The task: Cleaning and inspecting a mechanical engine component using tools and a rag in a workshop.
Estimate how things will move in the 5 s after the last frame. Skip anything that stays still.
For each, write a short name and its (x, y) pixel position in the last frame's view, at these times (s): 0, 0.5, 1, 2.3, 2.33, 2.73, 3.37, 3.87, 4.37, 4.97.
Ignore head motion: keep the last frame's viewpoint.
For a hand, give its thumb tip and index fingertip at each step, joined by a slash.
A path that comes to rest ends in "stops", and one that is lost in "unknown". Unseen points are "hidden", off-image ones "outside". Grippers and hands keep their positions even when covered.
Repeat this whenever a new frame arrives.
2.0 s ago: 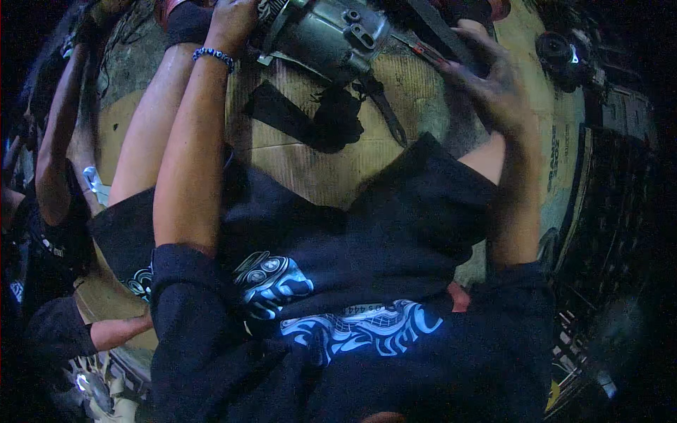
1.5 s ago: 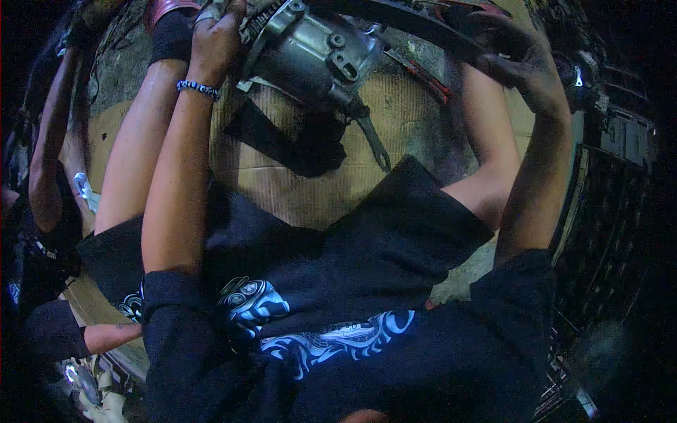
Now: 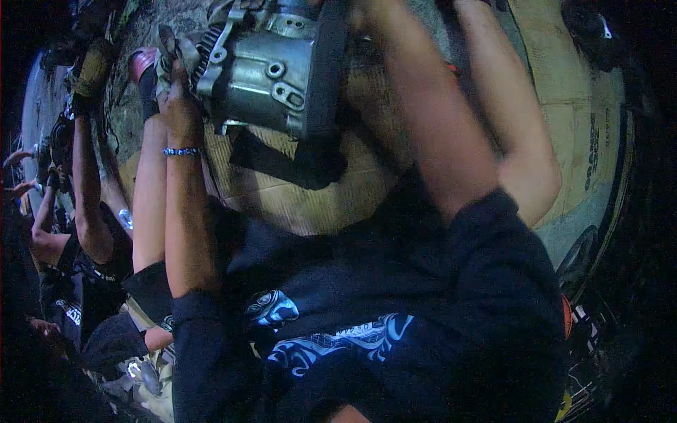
metal engine compressor with gear: (264, 72) (266, 72) (265, 71) (280, 63) (283, 63) (295, 57) (295, 57) (295, 57) (283, 58) (289, 58)
long flat black file: (328, 63) (336, 70) (320, 92) (345, 57) (369, 48) (502, 55) (588, 113) (553, 83) (480, 55) (424, 93)
grey rag: (175, 58) (169, 63) (179, 59) (172, 53) (163, 53) (265, 22) (291, 34) (210, 103) (184, 77) (191, 51)
left hand: (178, 78)/(177, 66) (187, 73)/(175, 50) (183, 60)/(182, 43) (174, 61)/(168, 43) (173, 63)/(161, 43) (244, 33)/(226, 0) (294, 91)/(291, 47) (178, 122)/(173, 87) (206, 92)/(201, 84) (204, 43)/(211, 37)
right hand: outside outside outside outside/(352, 5) outside (490, 8)/(487, 16) (543, 25)/(539, 35) (525, 19)/(527, 31) (485, 4)/(492, 8) (423, 46)/(445, 40)

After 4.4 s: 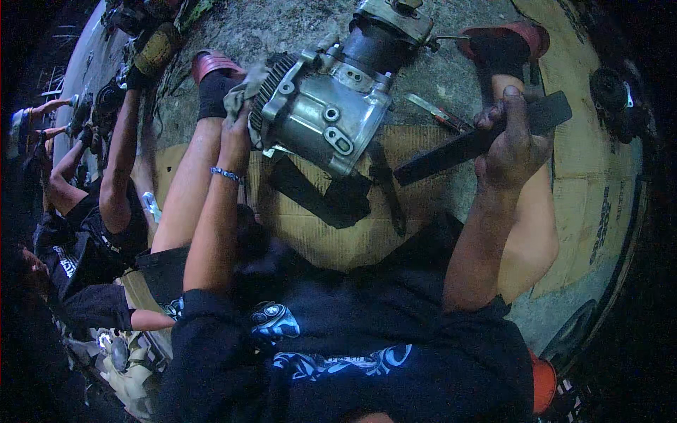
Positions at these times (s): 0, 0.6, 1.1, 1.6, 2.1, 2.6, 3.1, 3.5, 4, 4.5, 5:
long flat black file: (481, 140) (450, 158) (420, 181) stops
grey rag: (243, 93) (258, 72) (264, 71) (261, 69) stops
red and black utility knife: (444, 116) (444, 116) (448, 113) (399, 90) (393, 103) (386, 93) (385, 95) (392, 90) (388, 103) (388, 97) (398, 92)
left hand: (260, 113)/(256, 103) (272, 70)/(277, 66) (281, 71)/(282, 70) (276, 71)/(280, 72) stops
right hand: (510, 84)/(516, 88) (457, 113)/(477, 109) (455, 126)/(462, 116) (403, 107)/(405, 53) (391, 136)/(409, 82) (397, 115)/(395, 80) (396, 115)/(386, 79) (399, 117)/(385, 79) (397, 125)/(383, 88) (397, 117)/(387, 79) (411, 116)/(400, 79)

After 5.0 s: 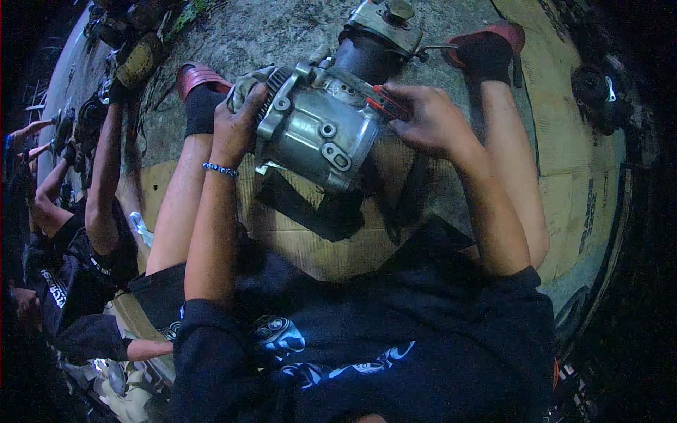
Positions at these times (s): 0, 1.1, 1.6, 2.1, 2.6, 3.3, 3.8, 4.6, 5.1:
metal engine compressor with gear: (328, 118) (329, 116) (329, 118) (327, 119) (320, 121) (322, 121) (331, 117) (316, 98) (331, 92)
grey rag: (248, 87) (252, 85) (248, 87) (252, 85) (251, 86) (252, 87) (261, 89) hidden hidden
red and black utility knife: (389, 104) (368, 69) (378, 75) (361, 55) (353, 72) (346, 85) (337, 77) (396, 91) (412, 141)
left hand: (261, 87)/(266, 82) (268, 84)/(273, 86) (270, 84)/(272, 88) (271, 82)/(275, 84) (269, 83)/(272, 84) (270, 85)/(274, 88) (280, 88)/(278, 79) (300, 94)/(309, 81) (410, 138)/(423, 126)
right hand: (402, 127)/(389, 89) (370, 59)/(386, 32) (378, 70)/(389, 60) (336, 50)/(362, 29) (321, 80)/(336, 54) (319, 95)/(334, 68) (326, 91)/(340, 64) (397, 94)/(392, 95) (395, 131)/(391, 134)

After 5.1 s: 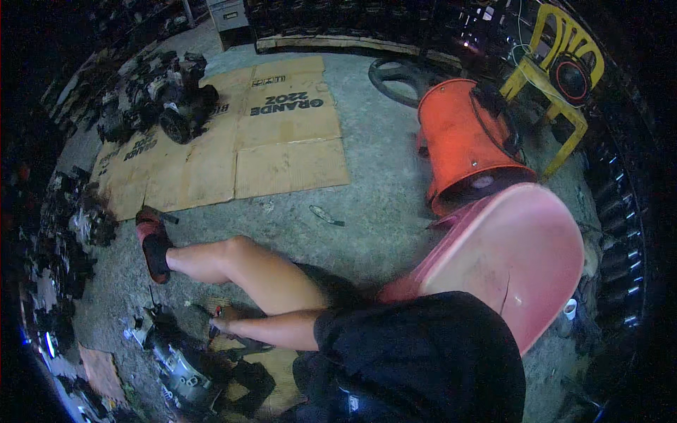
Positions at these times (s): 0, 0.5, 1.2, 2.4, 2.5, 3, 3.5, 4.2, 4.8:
metal engine compressor with gear: (178, 365) (178, 365) (178, 365) (188, 378) (174, 374) (180, 376) (191, 370) (176, 382) (176, 382)
grey rag: hidden outside (163, 400) outside outside outside (217, 422) (206, 398) (212, 398)
red and black utility knife: (215, 315) (199, 338) stops
left hand: (192, 335)/(188, 324) (162, 420)/(162, 422) (149, 390)/(163, 402) outside outside outside/(174, 421) (212, 418)/(219, 419) (214, 378)/(196, 386) (221, 383)/(203, 385)
right hand: (206, 330)/(210, 331) (211, 222)/(206, 222) (222, 192)/(222, 186) (183, 378)/(167, 370) (169, 397)/(150, 383) outside/(153, 407) (187, 338)/(180, 332) (195, 328)/(188, 323) (185, 332)/(183, 327)

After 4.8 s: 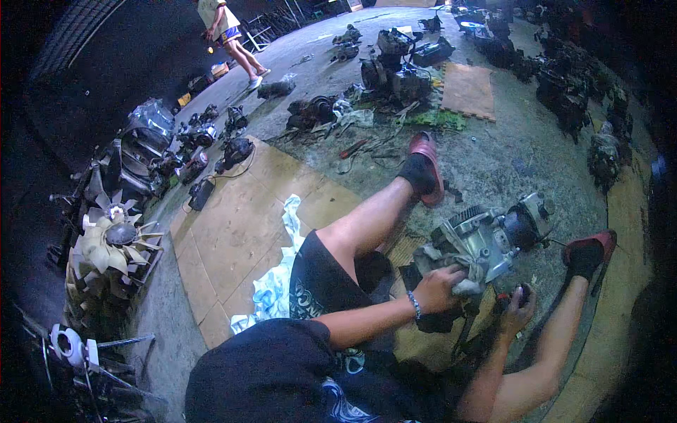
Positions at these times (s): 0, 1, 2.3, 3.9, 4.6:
metal engine compressor with gear: (489, 241) (489, 241) (483, 214) (464, 216) (467, 215)
grey rag: (450, 270) (415, 263) (438, 247) (438, 278) (402, 208)
left hand: (458, 295)/(468, 273) (400, 265)/(407, 256) (431, 210)/(447, 213) (431, 259)/(448, 259) (404, 234)/(397, 225)
right hand: (520, 289)/(523, 285) (505, 289)/(510, 284) (474, 190)/(496, 164) (448, 253)/(490, 229) (447, 243)/(480, 216)

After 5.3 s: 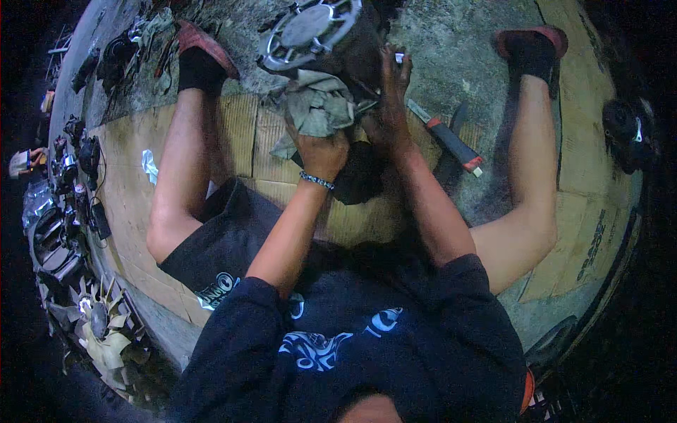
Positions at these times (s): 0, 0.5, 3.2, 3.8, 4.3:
metal engine compressor with gear: (330, 48) (360, 59) (329, 53) (337, 55) (305, 44)
grey rag: (315, 106) (337, 134) (344, 116) (353, 125) (330, 109)
left hand: (337, 124)/(330, 102) (351, 165)/(353, 145) (264, 34)/(269, 13) (272, 17)/(267, 2) (249, 14)/(248, 7)
right hand: (356, 101)/(384, 53) (351, 154)/(363, 126) (354, 92)/(365, 79) (379, 94)/(381, 89) (349, 88)/(365, 81)

